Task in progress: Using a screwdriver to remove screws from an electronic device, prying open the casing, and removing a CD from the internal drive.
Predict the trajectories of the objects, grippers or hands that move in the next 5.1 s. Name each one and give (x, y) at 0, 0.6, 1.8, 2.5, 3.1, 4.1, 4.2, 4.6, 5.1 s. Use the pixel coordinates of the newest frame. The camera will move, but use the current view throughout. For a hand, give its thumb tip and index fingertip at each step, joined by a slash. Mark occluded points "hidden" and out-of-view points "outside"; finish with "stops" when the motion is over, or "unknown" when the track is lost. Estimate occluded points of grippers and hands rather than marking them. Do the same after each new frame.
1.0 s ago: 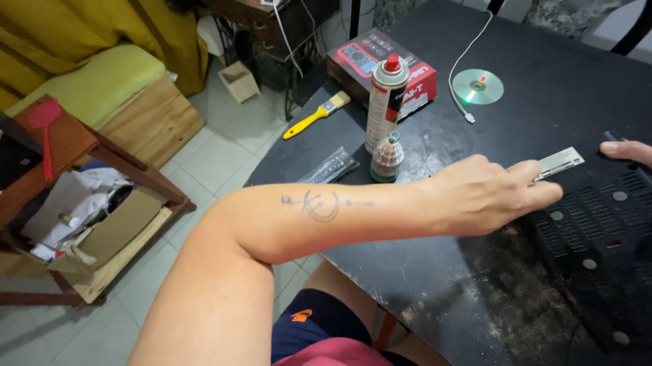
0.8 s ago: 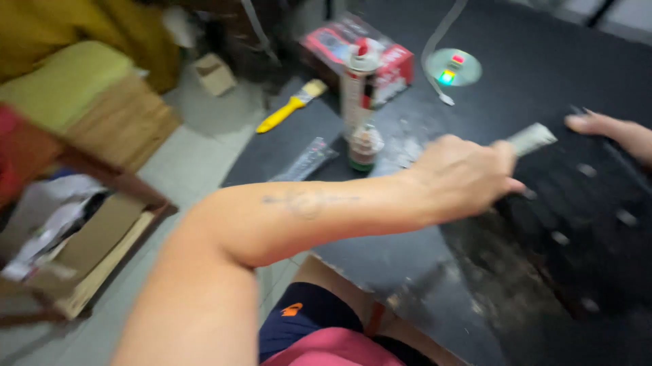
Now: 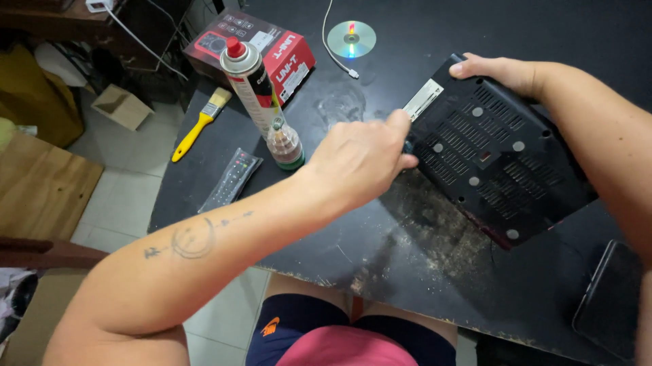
black electronic device: (494, 153) (497, 157) (492, 174) (493, 170) (471, 157) (465, 143) (474, 138) (480, 141) (466, 162)
blue-handled screwdriver: (409, 147) hidden (335, 172) (318, 190) stops
left hand: (411, 162)/(390, 138) (399, 149)/(406, 155) (341, 182)/(313, 184) (404, 190)/(378, 171) (398, 157)/(483, 155) (531, 99)/(492, 78) (519, 104)/(490, 86) (439, 154)/(446, 145) (437, 155)/(477, 140)
right hand: (456, 70)/(460, 62) (454, 73)/(461, 60) (492, 82)/(480, 115) (585, 138)/(544, 176) (471, 185)/(491, 106) (421, 227)/(421, 129) (426, 228)/(429, 123) (429, 235)/(419, 137) (423, 243)/(414, 155)

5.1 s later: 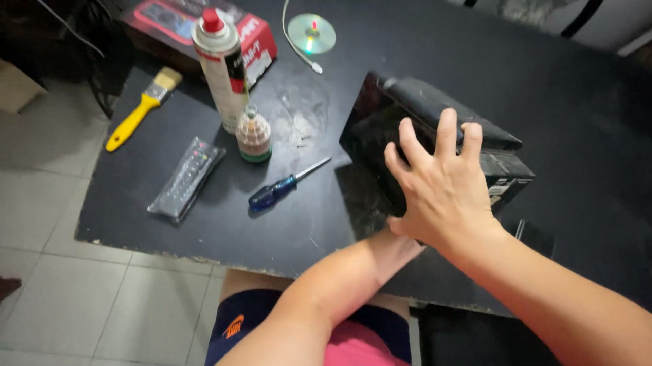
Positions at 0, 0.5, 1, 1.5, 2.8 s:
black electronic device: (430, 153) (442, 130) (437, 154) (440, 152) (433, 165)
left hand: (404, 146)/(433, 134) (389, 158)/(448, 144) (406, 182)/(395, 177) (407, 190)/(401, 173) (413, 206)/(407, 198)
right hand: (395, 226)/(391, 145) (444, 184)/(452, 104) (505, 153)/(472, 114) (501, 152)/(466, 115) (488, 167)/(464, 120)

